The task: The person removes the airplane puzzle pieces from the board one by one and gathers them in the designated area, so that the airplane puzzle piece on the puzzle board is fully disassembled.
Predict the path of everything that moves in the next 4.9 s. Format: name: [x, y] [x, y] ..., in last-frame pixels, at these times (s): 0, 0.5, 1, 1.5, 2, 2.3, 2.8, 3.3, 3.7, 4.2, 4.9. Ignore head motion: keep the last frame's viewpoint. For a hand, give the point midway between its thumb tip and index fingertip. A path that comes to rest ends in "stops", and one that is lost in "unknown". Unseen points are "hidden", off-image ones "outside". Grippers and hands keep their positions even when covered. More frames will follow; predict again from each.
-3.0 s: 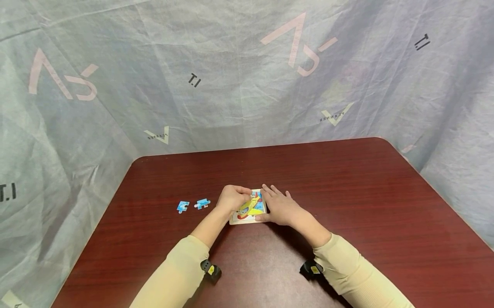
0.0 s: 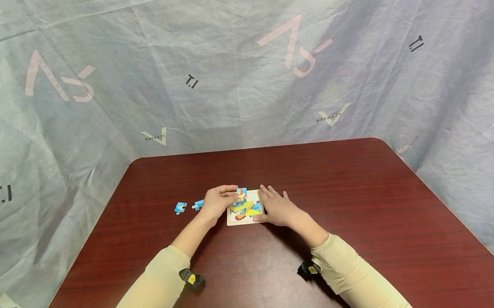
blue puzzle piece with red and yellow airplane tail: [242, 194] [238, 195] [233, 196] [228, 197] [221, 198] [219, 200] [219, 201] [219, 202] [220, 201] hidden hidden
left hand: [241, 192] [237, 193] [232, 195] [227, 195] [220, 196] [218, 197] [217, 198] [219, 197] [223, 199] [231, 203] [235, 208]

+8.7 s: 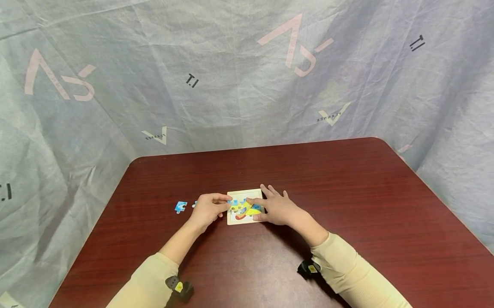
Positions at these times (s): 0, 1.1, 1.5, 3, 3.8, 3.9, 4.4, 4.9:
blue and yellow edge puzzle piece: [235, 204] [224, 208] [221, 209] [204, 214] [198, 216] [196, 217] [190, 219] [185, 220]
left hand: [234, 203] [225, 205] [221, 206] [205, 211] [197, 213] [196, 214] [190, 215] [186, 216]

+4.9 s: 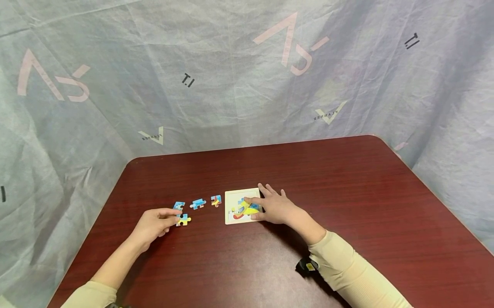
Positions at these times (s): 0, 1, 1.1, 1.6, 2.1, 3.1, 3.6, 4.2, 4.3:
left hand: [183, 216] [178, 217] [178, 216] [177, 216] [180, 215] [206, 211] [212, 210] [219, 210] [220, 210]

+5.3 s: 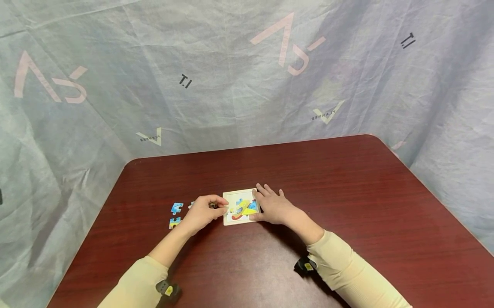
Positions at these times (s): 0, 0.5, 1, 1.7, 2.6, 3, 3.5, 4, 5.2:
left hand: [231, 208] [236, 207] [242, 205] [243, 204] [244, 205] [244, 205] [244, 203] [243, 202] [241, 200]

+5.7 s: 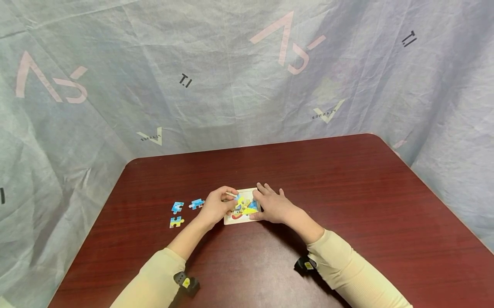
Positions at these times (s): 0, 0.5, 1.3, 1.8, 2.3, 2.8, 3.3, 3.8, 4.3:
yellow and blue puzzle piece with airplane fuselage: [241, 201] [236, 201] [227, 208] [222, 212] [215, 214] [210, 215] [204, 217] [199, 218] [196, 218]
left hand: [241, 199] [237, 199] [229, 204] [224, 208] [217, 208] [210, 211] [206, 212] [201, 212] [197, 213]

